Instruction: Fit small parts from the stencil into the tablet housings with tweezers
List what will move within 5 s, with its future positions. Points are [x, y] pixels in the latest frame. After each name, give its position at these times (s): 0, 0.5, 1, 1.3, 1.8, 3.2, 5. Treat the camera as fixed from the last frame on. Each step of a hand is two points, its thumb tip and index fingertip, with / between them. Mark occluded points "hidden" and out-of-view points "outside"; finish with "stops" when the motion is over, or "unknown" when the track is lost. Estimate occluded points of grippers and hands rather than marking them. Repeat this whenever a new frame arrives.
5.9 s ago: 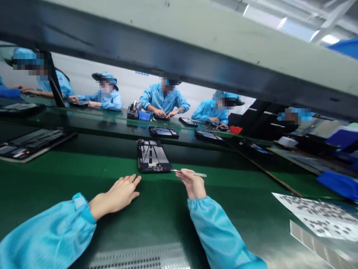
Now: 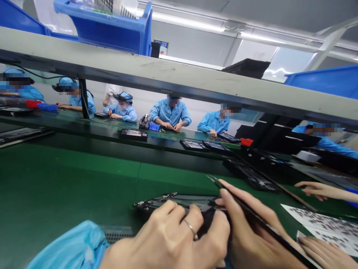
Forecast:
black metal tweezers: [263, 223] [285, 217] outside outside outside outside hidden
open black tablet housing: hidden [240, 222] [223, 236] [222, 237] [230, 245] [262, 214] [173, 172]
left hand: [212, 234]/[211, 211] [179, 206]/[182, 196] outside outside outside [217, 261]/[217, 251] [154, 172]/[157, 173]
right hand: [229, 191]/[226, 186] [275, 200]/[274, 207] unknown

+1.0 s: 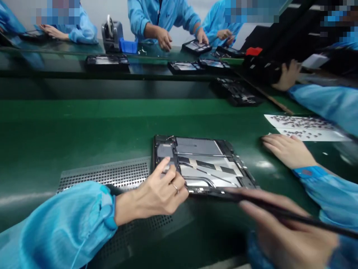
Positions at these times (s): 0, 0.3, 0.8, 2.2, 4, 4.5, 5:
black metal tweezers: [240, 181] [213, 217] [210, 216] [320, 206] hidden hidden [203, 167]
open black tablet housing: hidden [199, 161] [210, 163] hidden [116, 78] [79, 89] [52, 84]
left hand: [180, 185]/[178, 186] [180, 192]/[183, 189] [179, 193]/[183, 189] [187, 185]/[191, 171] [108, 100]/[116, 102] [114, 104]/[110, 97] [132, 159]/[138, 154]

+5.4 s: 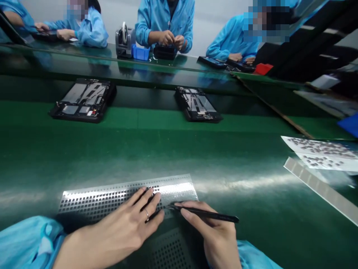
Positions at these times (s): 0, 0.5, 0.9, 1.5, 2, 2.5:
black metal tweezers: [202, 213] [202, 213] [199, 210] [231, 139] [214, 117] [195, 110]
open black tablet housing: [197, 104] [197, 104] [197, 104] [197, 104] [197, 104] [178, 90]
left hand: [143, 225]/[165, 212] [148, 228]/[164, 213] [148, 228]/[165, 213] [152, 169]/[159, 160] [163, 124]/[161, 117] [160, 117]/[157, 112]
right hand: [182, 208]/[181, 207] [180, 207]/[179, 207] [180, 206]/[179, 207] [218, 129]/[218, 135] [209, 108]/[204, 109] [191, 103]/[188, 104]

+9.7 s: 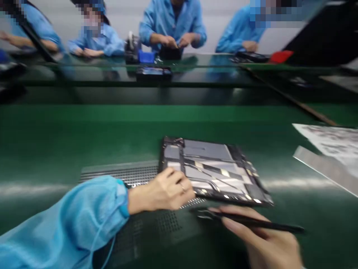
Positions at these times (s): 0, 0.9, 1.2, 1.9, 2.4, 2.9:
black metal tweezers: [249, 221] [228, 232] [227, 229] hidden [320, 216] [320, 218]
open black tablet housing: [211, 172] [210, 172] [211, 172] [230, 175] [228, 171] [225, 171]
left hand: [189, 187]/[184, 186] [194, 200]/[194, 200] [195, 200]/[194, 200] [190, 195]/[194, 180] [196, 192]/[195, 180] [196, 192]/[193, 178]
right hand: [225, 215]/[222, 210] [198, 227]/[195, 220] [199, 228]/[198, 225] [263, 199]/[277, 195] [249, 194]/[266, 188] [247, 193]/[261, 187]

